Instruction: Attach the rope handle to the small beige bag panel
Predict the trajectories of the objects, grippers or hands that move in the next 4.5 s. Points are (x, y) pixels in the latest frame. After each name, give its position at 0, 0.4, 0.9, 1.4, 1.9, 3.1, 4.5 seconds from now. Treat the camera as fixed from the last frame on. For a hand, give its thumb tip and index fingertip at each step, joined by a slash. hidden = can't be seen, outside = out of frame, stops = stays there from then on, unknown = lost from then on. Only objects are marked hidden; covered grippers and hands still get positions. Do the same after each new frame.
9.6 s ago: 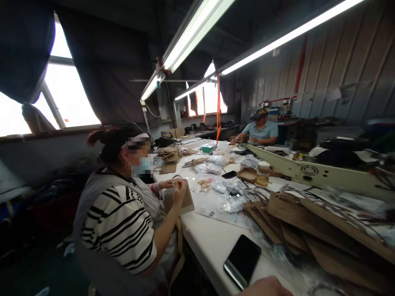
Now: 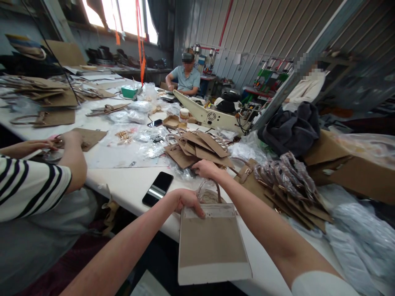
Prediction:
right hand: (198, 173)/(192, 170) (229, 169)/(223, 166) (248, 213)/(238, 211) (253, 200)/(246, 201) (251, 202)/(246, 198) (253, 195)/(252, 196) (220, 215)/(214, 215)

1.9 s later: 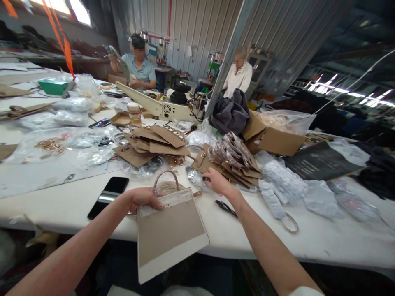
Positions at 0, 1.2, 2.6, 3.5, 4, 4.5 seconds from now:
beige bag panel with rope handle: (170, 229) (170, 228) (167, 234) stops
right hand: (206, 182)/(202, 179) (205, 175)/(205, 176) (175, 203)/(168, 205) (173, 203)/(168, 206) (174, 206)/(165, 207) (173, 198)/(170, 200)

